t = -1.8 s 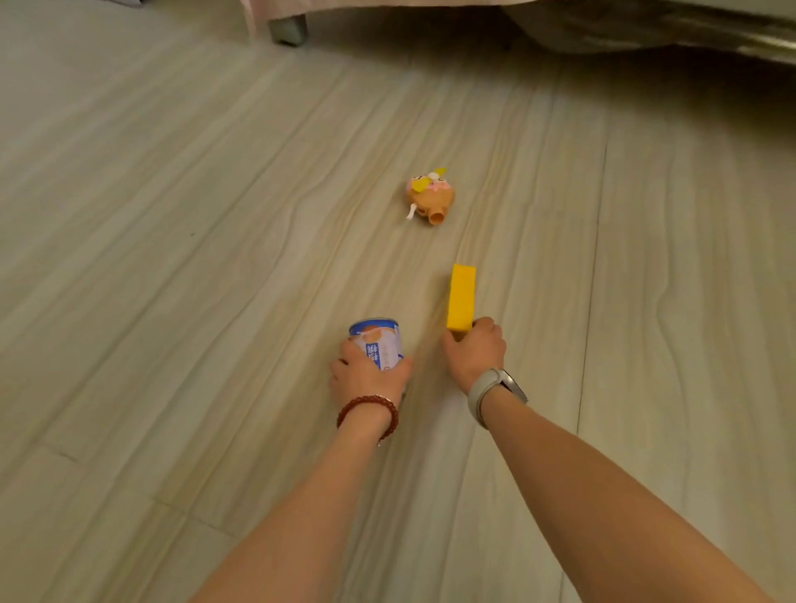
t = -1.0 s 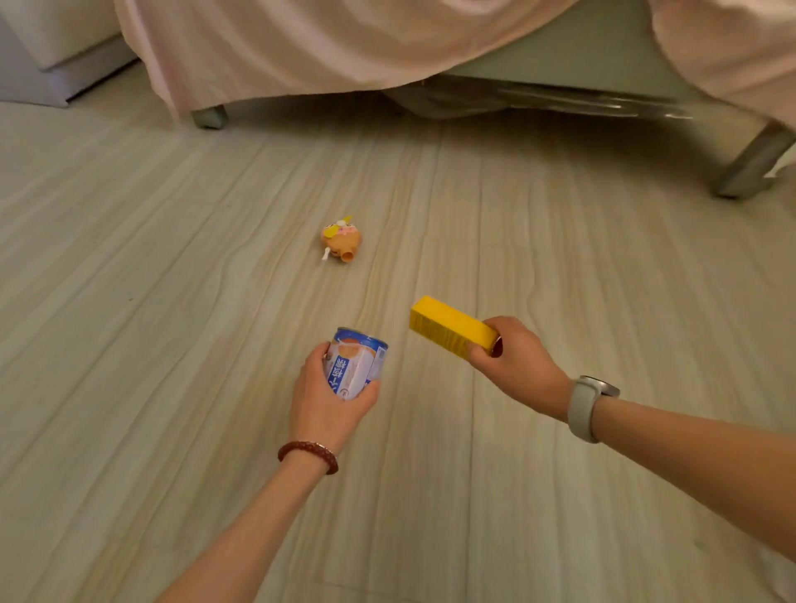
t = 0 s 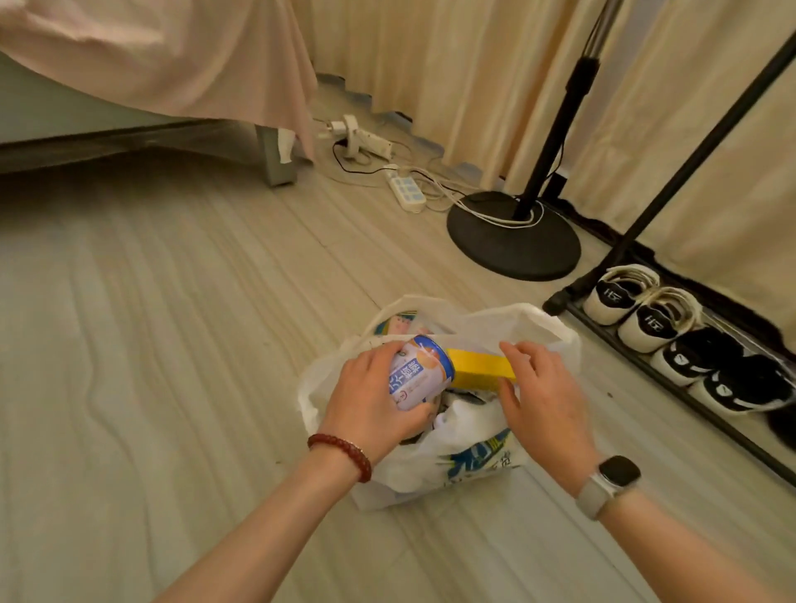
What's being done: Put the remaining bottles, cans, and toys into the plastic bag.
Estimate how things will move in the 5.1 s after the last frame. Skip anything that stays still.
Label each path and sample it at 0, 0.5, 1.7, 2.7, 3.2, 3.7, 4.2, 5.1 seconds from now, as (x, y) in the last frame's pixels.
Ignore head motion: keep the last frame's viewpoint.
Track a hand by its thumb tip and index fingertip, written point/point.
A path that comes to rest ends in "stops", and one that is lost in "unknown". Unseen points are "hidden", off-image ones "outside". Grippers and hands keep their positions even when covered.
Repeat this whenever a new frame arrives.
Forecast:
blue and white drink can: (418, 372) (485, 342) (412, 320) stops
long yellow box: (479, 369) (479, 386) stops
white plastic bag: (435, 410) (419, 404) (430, 389) stops
left hand: (432, 401)/(409, 339) (488, 368)/(475, 312) outside unknown
right hand: (498, 379)/(503, 340) (550, 321)/(545, 317) outside unknown

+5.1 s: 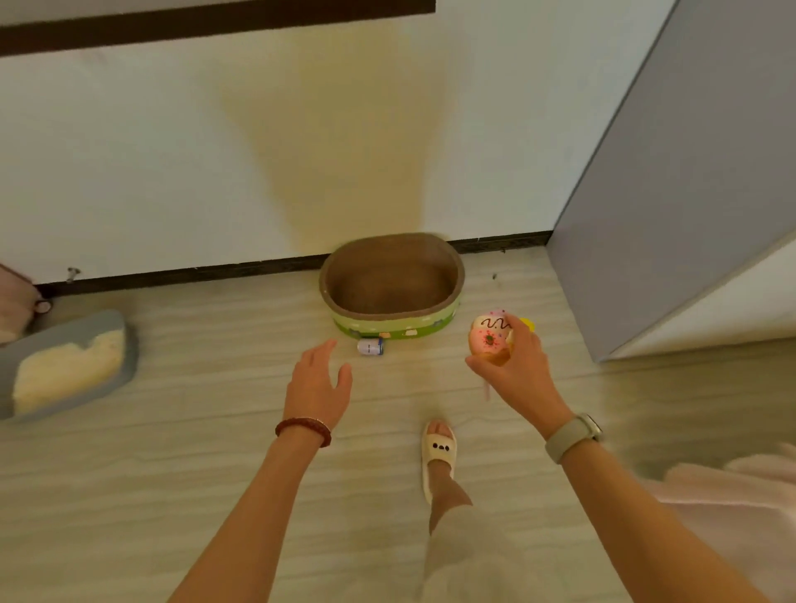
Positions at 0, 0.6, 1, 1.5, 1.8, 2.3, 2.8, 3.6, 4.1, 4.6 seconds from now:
ice cream cone toy: (495, 338) (423, 217) (392, 268) (375, 291) (350, 280) (123, 288) outside hidden hidden hidden
blue and white drink can: (371, 347) (371, 347) (371, 347) (371, 340) (340, 336) (103, 376) outside hidden hidden hidden
left hand: (346, 362)/(333, 338) (342, 272)/(328, 268) (371, 320)/(351, 323) (383, 341)/(358, 341) (352, 333)/(324, 343) (159, 362)/(72, 422) outside unknown
right hand: (465, 357)/(502, 313) (413, 233)/(426, 205) (388, 281)/(391, 258) (375, 304)/(372, 283) (352, 294)/(345, 274) (139, 317)/(97, 283) outside unknown

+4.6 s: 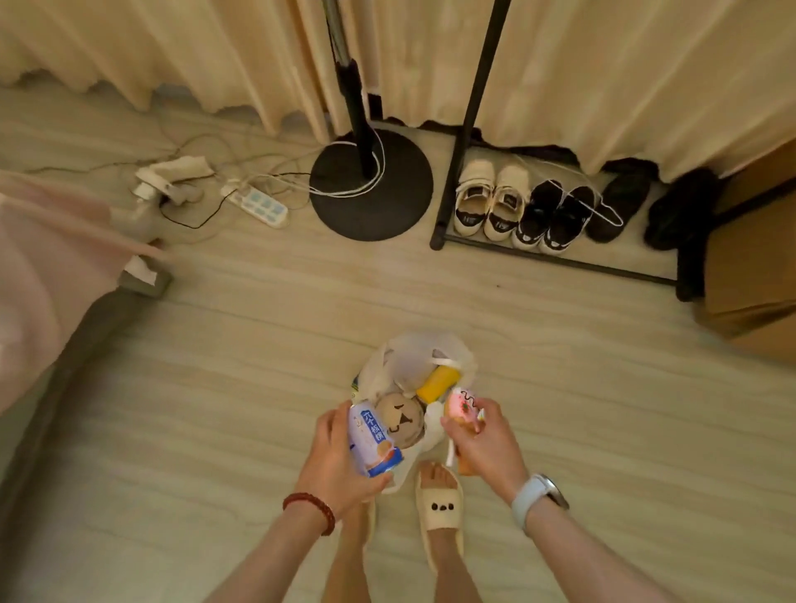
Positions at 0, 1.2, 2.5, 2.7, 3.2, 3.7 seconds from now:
ice cream cone toy: (464, 420) hidden (394, 405) stops
blue and white drink can: (372, 439) (431, 380) (380, 346) stops
white plastic bag: (414, 398) (407, 389) (399, 383) (395, 380) (394, 382) (384, 359)
left hand: (393, 470)/(351, 395) (439, 409)/(413, 363) (326, 407)/(329, 408) (321, 405)/(326, 406) (320, 390)/(325, 393) (357, 368)/(361, 355)
right hand: (437, 419)/(466, 399) (472, 401)/(466, 405) (441, 380)/(450, 377) (420, 330)/(441, 300) (430, 328)/(437, 329) (414, 374)/(412, 358)

